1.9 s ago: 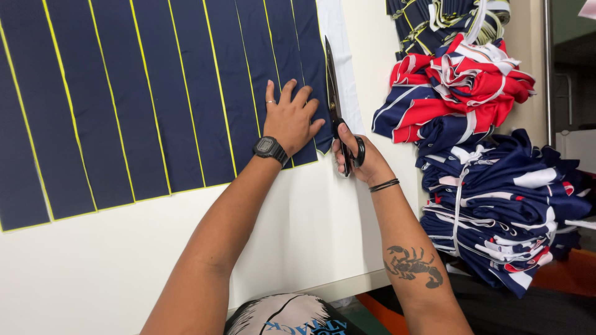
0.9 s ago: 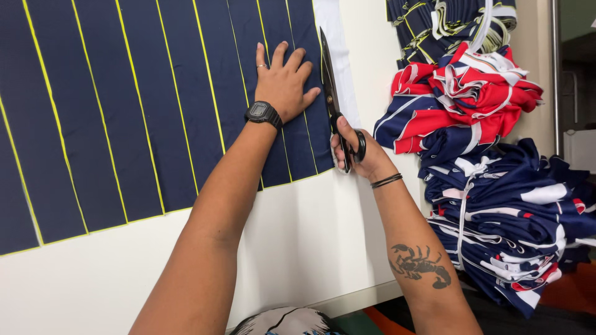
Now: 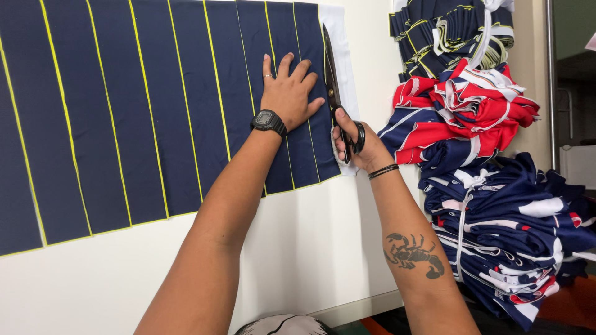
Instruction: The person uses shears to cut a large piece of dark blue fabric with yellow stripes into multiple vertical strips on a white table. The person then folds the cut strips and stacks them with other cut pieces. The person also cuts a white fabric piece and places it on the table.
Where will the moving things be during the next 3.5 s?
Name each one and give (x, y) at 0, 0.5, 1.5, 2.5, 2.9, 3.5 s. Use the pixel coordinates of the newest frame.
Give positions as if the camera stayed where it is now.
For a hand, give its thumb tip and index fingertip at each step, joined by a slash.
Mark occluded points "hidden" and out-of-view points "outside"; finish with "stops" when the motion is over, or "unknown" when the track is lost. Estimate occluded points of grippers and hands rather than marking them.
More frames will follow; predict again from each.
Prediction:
black-handled shears: (335, 102) (334, 88) (334, 67) (432, 231) (412, 230) (401, 294)
white fabric scrap: (346, 79) (346, 79) (346, 79) (362, 144) (290, 259) hidden
left hand: (320, 102)/(312, 78) (317, 64)/(308, 36) (319, 62)/(309, 33) (370, 217)/(364, 183) (280, 305)/(284, 285) outside
right hand: (338, 110)/(337, 137) (342, 95)/(337, 126) (334, 82)/(337, 108) (395, 252)/(400, 257) (390, 242)/(408, 244) (293, 299)/(296, 284)

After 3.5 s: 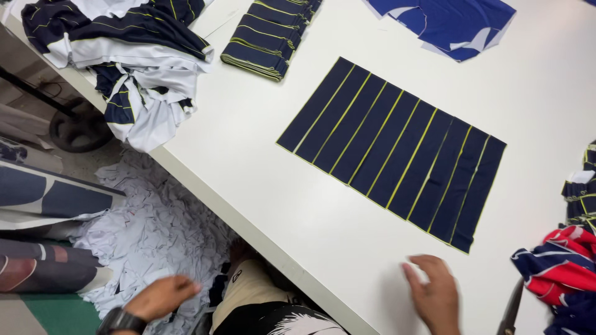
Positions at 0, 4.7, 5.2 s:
navy fabric strips with yellow edges: (396, 149) (430, 153) (430, 157)
right hand: (405, 267)/(412, 260) (371, 170)/(373, 161) (392, 184)/(391, 171)

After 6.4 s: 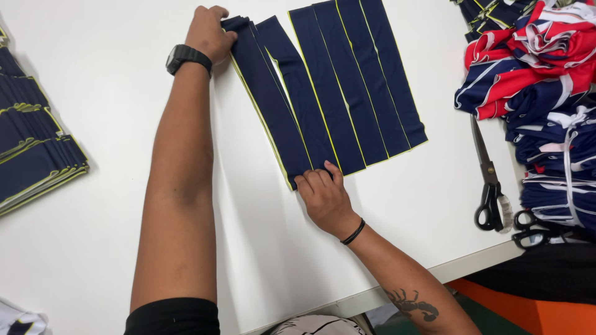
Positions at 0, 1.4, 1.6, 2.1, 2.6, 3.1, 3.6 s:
navy fabric strips with yellow edges: (284, 104) (275, 103) (272, 103) (262, 101) (259, 107) (229, 126) (230, 132)
left hand: (234, 37)/(225, 18) (231, 28)/(224, 20) (228, 26)/(220, 14) (213, 17)/(214, 12) unknown
right hand: (302, 184)/(298, 179) (298, 180)/(294, 177) (296, 178)/(293, 176) (302, 175)/(296, 172) (303, 175)/(296, 173) (277, 198)/(273, 198) (277, 200)/(270, 199)

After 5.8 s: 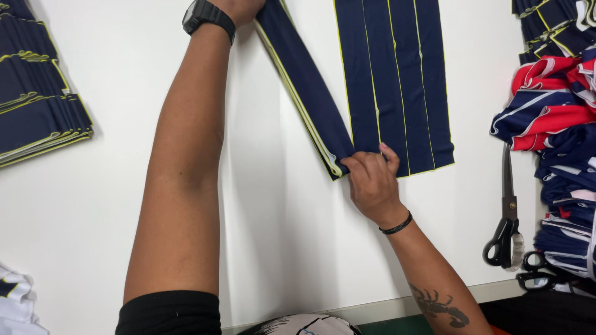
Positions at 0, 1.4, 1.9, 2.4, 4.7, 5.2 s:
navy fabric strips with yellow edges: (303, 84) (353, 92) (344, 76) (341, 77) (380, 85) (407, 85)
right hand: (350, 165)/(342, 157) (366, 178)/(367, 159) (369, 159)/(364, 151) (369, 162)/(365, 155) (386, 164)/(386, 153) (427, 176)/(423, 161)

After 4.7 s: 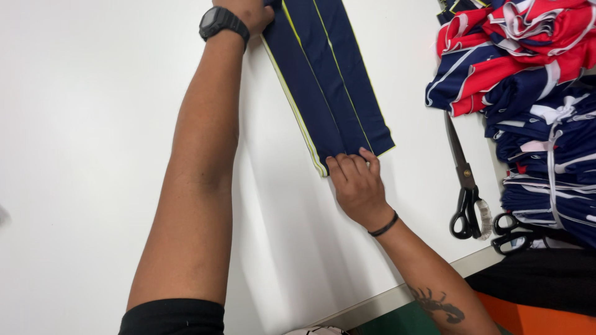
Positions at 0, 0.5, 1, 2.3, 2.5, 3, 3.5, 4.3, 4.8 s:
navy fabric strips with yellow edges: (305, 91) (329, 86) (328, 81) (328, 83) (319, 77) (224, 262) (238, 306) (241, 285) (224, 304)
right hand: (334, 167)/(330, 157) (375, 170)/(364, 158) (347, 177)/(343, 155) (337, 171)/(357, 144) (341, 162)/(350, 143) (310, 257)/(296, 244) (314, 296)/(308, 270) (268, 298)/(243, 274) (303, 295)/(289, 275)

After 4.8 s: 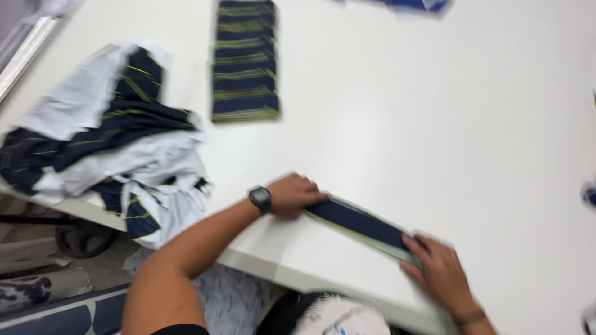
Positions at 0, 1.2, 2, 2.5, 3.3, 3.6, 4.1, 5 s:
navy fabric strips with yellow edges: (354, 221) (359, 230) (333, 202) (381, 225) (380, 212) (378, 221) (375, 233) (272, 161)
right hand: (403, 264)/(407, 235) (404, 269)/(420, 243) (381, 265)/(389, 237) (392, 262)/(404, 240) (418, 257)/(432, 239) (383, 259)/(397, 220) (387, 264)/(393, 233) (297, 175)/(288, 161)

